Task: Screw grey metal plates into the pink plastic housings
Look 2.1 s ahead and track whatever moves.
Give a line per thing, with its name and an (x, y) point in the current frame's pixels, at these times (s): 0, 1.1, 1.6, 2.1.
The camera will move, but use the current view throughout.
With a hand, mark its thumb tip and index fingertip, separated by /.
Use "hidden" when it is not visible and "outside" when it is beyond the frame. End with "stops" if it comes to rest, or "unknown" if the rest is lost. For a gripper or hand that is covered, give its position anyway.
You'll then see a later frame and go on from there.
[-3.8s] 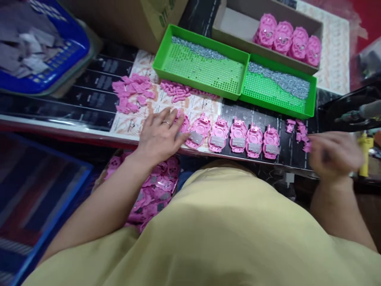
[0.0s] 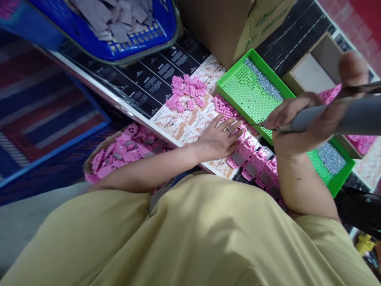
grey electric screwdriver: (333, 118) (347, 90) (350, 96) (352, 103)
right hand: (347, 100)/(291, 115) (319, 78)/(314, 60) unknown

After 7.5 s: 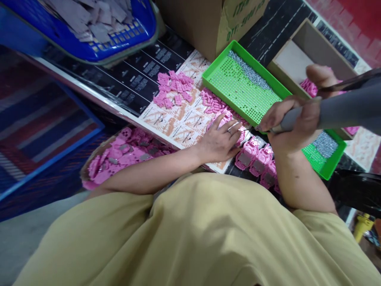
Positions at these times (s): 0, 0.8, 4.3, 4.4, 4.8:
grey electric screwdriver: (330, 113) (359, 93) (356, 126) (360, 136) (351, 135)
pink plastic housing with grey plate: (247, 154) (249, 154) (250, 144) stops
left hand: (240, 146)/(240, 134) (249, 162)/(255, 146) (251, 156)/(254, 139) stops
right hand: (316, 97)/(307, 76) (378, 58)/(368, 37) (374, 101)/(359, 77) (351, 122)/(328, 115) (307, 126)/(305, 113)

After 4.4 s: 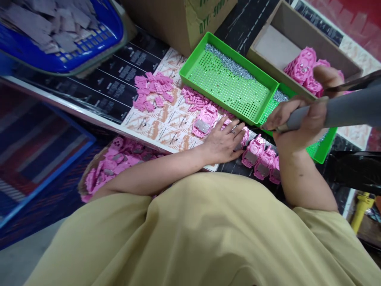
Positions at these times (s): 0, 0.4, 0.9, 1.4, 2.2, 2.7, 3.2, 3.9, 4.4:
grey electric screwdriver: (333, 112) (326, 113) (372, 117) (355, 59) (344, 73) (343, 92) (342, 114) (336, 133) (340, 124)
pink plastic housing with grey plate: (241, 137) (240, 139) (230, 140) (221, 143) stops
pink plastic housing with grey plate: (253, 152) (253, 152) (253, 152) (248, 146) (244, 141) (243, 141) (242, 143) stops
left hand: (242, 149)/(243, 132) (241, 148)/(244, 131) (241, 156)/(244, 137) (251, 159)/(253, 138) (246, 153)/(249, 134) (246, 153)/(248, 135) (250, 142)/(249, 130) (250, 139)/(245, 137) (248, 140)/(245, 134)
right hand: (322, 99)/(301, 95) (282, 110)/(280, 96) outside (337, 44)/(327, 37) (375, 30)/(362, 18) unknown

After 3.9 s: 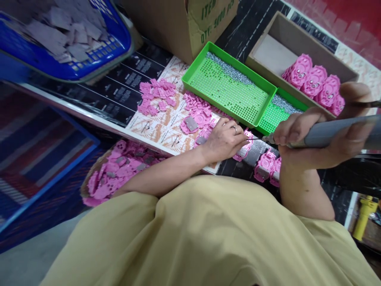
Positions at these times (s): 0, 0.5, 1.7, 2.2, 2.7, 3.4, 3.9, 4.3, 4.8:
grey electric screwdriver: (330, 133) (335, 126) (334, 63) (328, 63) (335, 119) hidden hidden outside outside
pink plastic housing with grey plate: (243, 146) (242, 146) (244, 145) (243, 145) (244, 143) (242, 146) (224, 145) (219, 141) (219, 141)
pink plastic housing with grey plate: (265, 166) (265, 166) (265, 166) (265, 166) (265, 166) (265, 166) (265, 166) (264, 163) (248, 152)
pink plastic housing with grey plate: (277, 172) (277, 172) (277, 172) (277, 172) (277, 172) (277, 172) (277, 172) (281, 172) (261, 163)
left hand: (250, 141)/(245, 139) (248, 142)/(246, 136) (245, 157)/(250, 140) (245, 157)/(251, 140) (246, 157)/(249, 140) (246, 161)/(250, 146) (232, 162)/(236, 146) (269, 189)/(282, 167) (262, 179)/(270, 163)
right hand: (362, 124)/(349, 95) (330, 112)/(308, 105) (313, 46)/(311, 39) (303, 55)/(300, 56) (335, 97)/(323, 82) unknown

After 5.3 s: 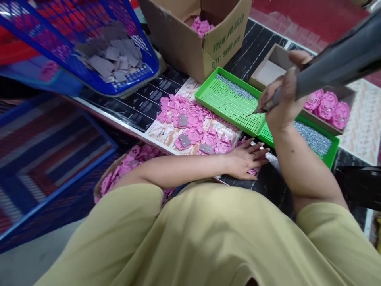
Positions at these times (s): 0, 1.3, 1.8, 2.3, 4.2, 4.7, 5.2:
grey electric screwdriver: (321, 73) (302, 120) (296, 121) (302, 120) hidden (305, 121) (295, 76)
left hand: (256, 178)/(266, 162) (244, 164)/(246, 149) stops
right hand: (290, 69)/(289, 58) (304, 103)/(302, 86) (263, 124)/(266, 115) (287, 112)/(271, 132) unknown

